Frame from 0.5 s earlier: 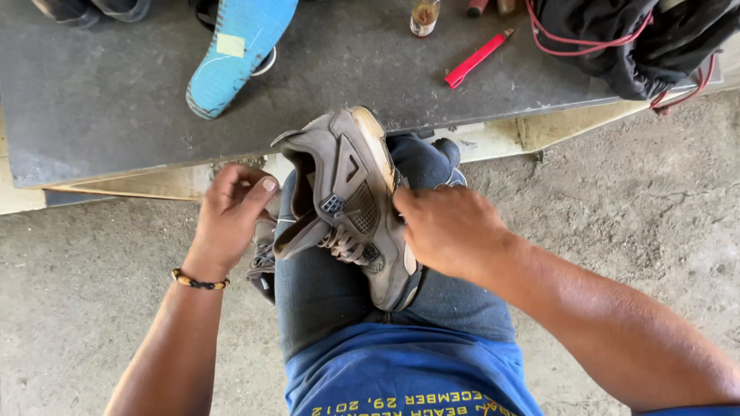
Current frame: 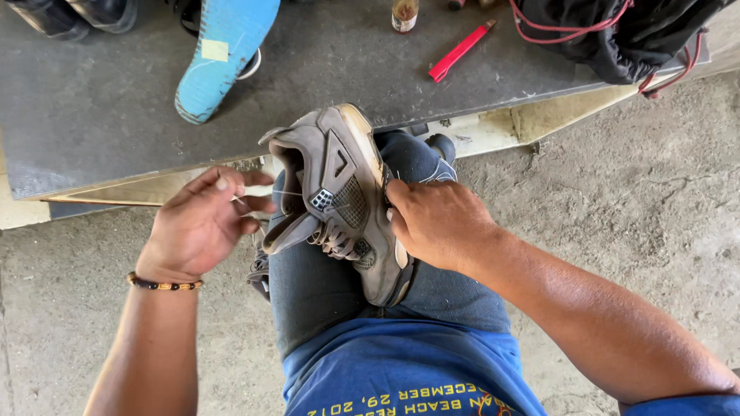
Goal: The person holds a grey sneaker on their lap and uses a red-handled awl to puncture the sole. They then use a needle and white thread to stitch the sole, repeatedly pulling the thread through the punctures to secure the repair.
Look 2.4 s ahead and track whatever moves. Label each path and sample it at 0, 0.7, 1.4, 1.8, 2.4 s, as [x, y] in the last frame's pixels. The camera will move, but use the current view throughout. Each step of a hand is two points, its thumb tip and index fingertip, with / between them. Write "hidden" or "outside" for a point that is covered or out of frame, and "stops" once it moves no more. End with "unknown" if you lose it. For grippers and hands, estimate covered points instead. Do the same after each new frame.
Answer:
stitching awl: hidden hidden [418, 201] [460, 206] [414, 214]
white thread: [437, 172] [436, 176] [425, 170] [421, 186] [419, 184]
left hand: [234, 190]/[249, 201] [356, 208]/[359, 188] [353, 221]/[353, 198] [345, 214]/[329, 199] [248, 209]/[237, 213]
right hand: [397, 222]/[402, 212] [403, 225]/[408, 217] [405, 221]/[447, 217] [447, 216]/[454, 240] [416, 229]/[417, 228]

